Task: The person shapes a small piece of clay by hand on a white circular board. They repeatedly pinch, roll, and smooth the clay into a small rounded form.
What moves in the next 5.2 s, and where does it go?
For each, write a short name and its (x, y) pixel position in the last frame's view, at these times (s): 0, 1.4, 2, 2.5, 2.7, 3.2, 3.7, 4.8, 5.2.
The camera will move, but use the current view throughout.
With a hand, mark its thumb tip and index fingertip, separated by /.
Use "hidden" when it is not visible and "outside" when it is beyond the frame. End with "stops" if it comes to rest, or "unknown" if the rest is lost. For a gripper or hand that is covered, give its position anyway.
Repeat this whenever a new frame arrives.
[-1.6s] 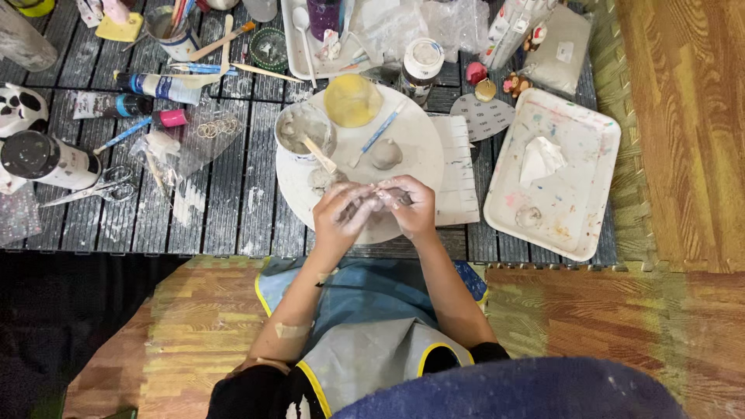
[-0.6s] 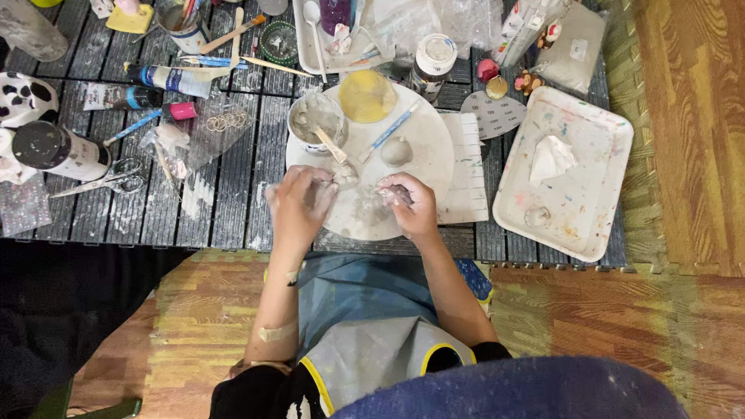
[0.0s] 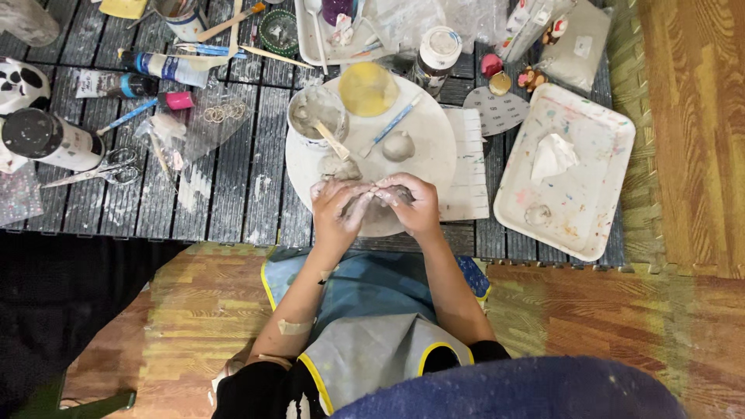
small piece of gray clay: (374, 190) (386, 191) (373, 186) (370, 185) (371, 185) (377, 187) (363, 176) (354, 183) (358, 188)
left hand: (371, 197)/(368, 188) (350, 187)/(322, 169) (368, 192)/(365, 180) (368, 194)/(367, 180) (367, 192)/(366, 183) (360, 188)/(355, 183) (353, 192)/(339, 190) (345, 190)/(336, 175) (354, 192)/(342, 180)
right hand: (383, 192)/(384, 186) (384, 190)/(386, 183) (382, 192)/(383, 184) (380, 191)/(378, 183) (382, 191)/(380, 181) (378, 187)/(378, 180) (366, 180)/(367, 170) (361, 193)/(364, 180) (364, 195)/(366, 185)

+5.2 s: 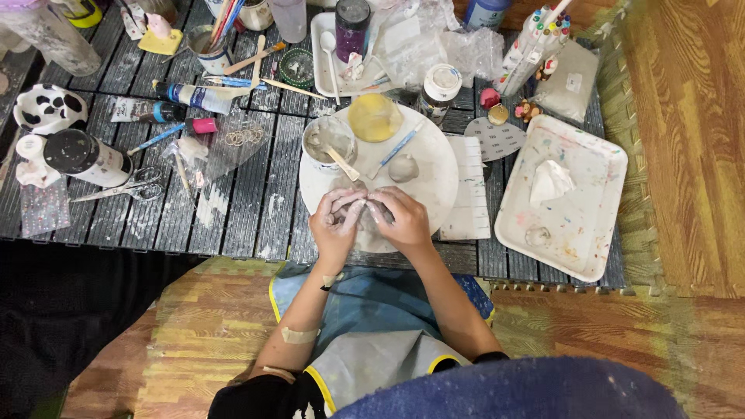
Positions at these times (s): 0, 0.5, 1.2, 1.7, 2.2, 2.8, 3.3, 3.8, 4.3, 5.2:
small piece of gray clay: (365, 198) (366, 198) (364, 199) (369, 198) (380, 203) (384, 203) (381, 202) (381, 202) (380, 203) (380, 210)
left hand: (361, 202)/(351, 191) (362, 203)/(349, 196) (358, 202)/(349, 193) (366, 206)/(347, 192) (356, 197)/(356, 184) (382, 206)/(383, 180) (377, 207)/(375, 196) (376, 208)/(374, 201) (373, 207)/(374, 199) (375, 215)/(373, 206)
right hand: (371, 204)/(373, 194) (369, 204)/(372, 197) (370, 205)/(370, 197) (375, 204)/(375, 193) (383, 208)/(383, 195) (388, 208)/(388, 199) (388, 208)/(385, 199) (388, 208)/(386, 200) (388, 209)/(386, 201) (387, 213)/(386, 206)

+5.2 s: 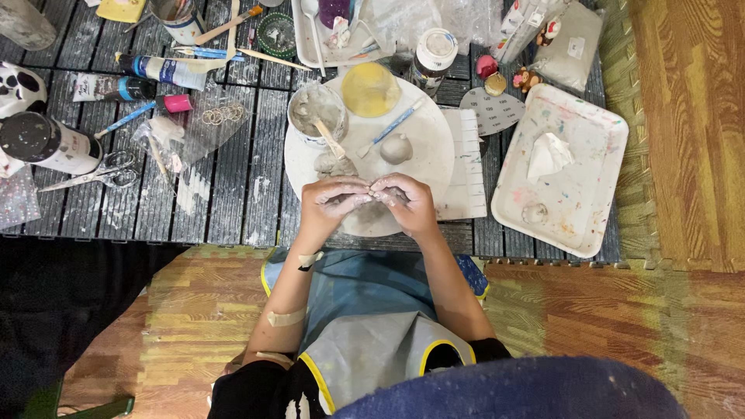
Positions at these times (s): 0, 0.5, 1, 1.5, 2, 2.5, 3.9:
right hand: (380, 194)/(378, 186) (376, 203)/(373, 195) (374, 205)/(372, 195) (375, 208)/(372, 202) (373, 205)/(372, 195) (381, 201)/(385, 177) (376, 200)/(376, 194)

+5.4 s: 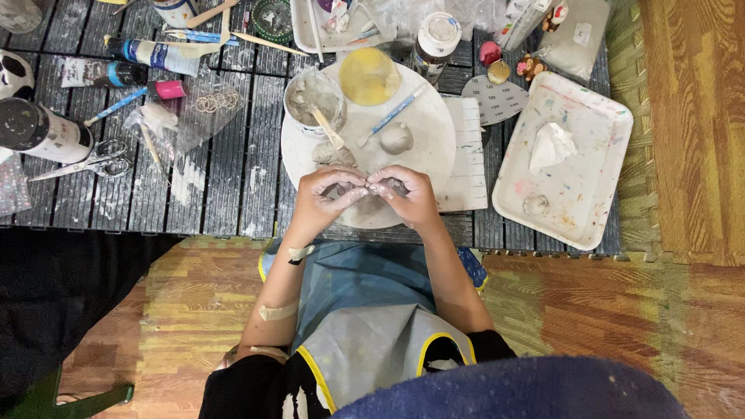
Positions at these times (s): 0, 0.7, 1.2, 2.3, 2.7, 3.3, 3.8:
small piece of gray clay: (369, 185) (368, 184) (373, 186) (364, 166) (400, 162) (387, 177) (382, 187)
rough lump of gray clay: (334, 157) (334, 157) (334, 157) (346, 171) (344, 166) (339, 159) (339, 159)
left hand: (365, 194)/(361, 184) (361, 191)/(357, 185) (356, 191)/(347, 185) (334, 189)/(330, 171) (326, 180)/(322, 171) (375, 197)/(372, 180) (376, 197)/(375, 188)
right hand: (376, 187)/(374, 180) (375, 187)/(375, 178) (375, 186)/(376, 178) (370, 165)/(368, 154) (397, 164)/(404, 145) (389, 182)/(387, 162) (388, 192)/(385, 182)

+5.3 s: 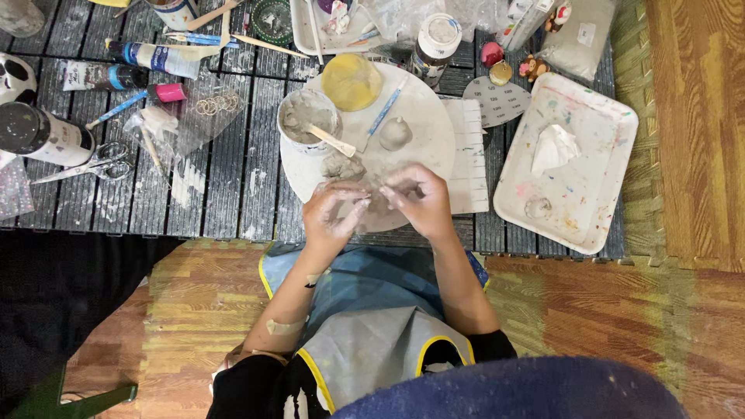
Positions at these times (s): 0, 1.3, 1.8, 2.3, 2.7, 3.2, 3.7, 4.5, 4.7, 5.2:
small piece of gray clay: (383, 190) (362, 193) (361, 198) (373, 198) (372, 197) (371, 197) (370, 180) (355, 160) (361, 172) (356, 163)
left hand: (365, 203)/(361, 196) (360, 202)/(356, 194) (364, 205)/(355, 198) (359, 202)/(355, 195) (370, 206)/(371, 194) (368, 206)/(367, 199) (353, 202)/(351, 190) (339, 195)/(330, 189) (339, 193)/(340, 183) (340, 194)/(332, 188)
right hand: (383, 189)/(391, 182) (373, 197)/(371, 191) (373, 203)/(367, 195) (384, 202)/(388, 196) (381, 203)/(384, 192) (380, 198)/(378, 191) (379, 183)/(369, 166) (369, 167)/(364, 157) (375, 179)/(368, 168) (363, 169)/(361, 161)

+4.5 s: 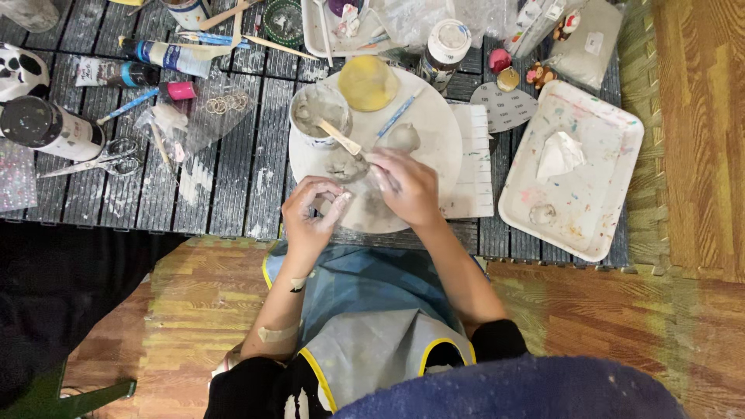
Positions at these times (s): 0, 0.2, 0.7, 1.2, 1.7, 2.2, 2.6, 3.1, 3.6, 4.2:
small piece of gray clay: (365, 161) (370, 172) (365, 164) (362, 177) (370, 205) (371, 207) (373, 210) (373, 211) (375, 207) (379, 200)
left hand: (348, 195)/(339, 188) (348, 193)/(349, 183) (349, 194)/(342, 188) (342, 190)/(342, 175) (371, 211)/(359, 188) (372, 212)/(365, 199) (375, 215)/(365, 198) (376, 218)/(367, 197) (376, 208)/(365, 197) (379, 208)/(368, 197)
right hand: (378, 168)/(374, 157) (384, 180)/(377, 169) (373, 170)/(371, 162) (375, 192)/(370, 174) (379, 213)/(375, 203) (378, 216)/(375, 205) (385, 215)/(379, 204) (387, 217)/(382, 208) (387, 215)/(380, 204) (387, 206)/(384, 197)

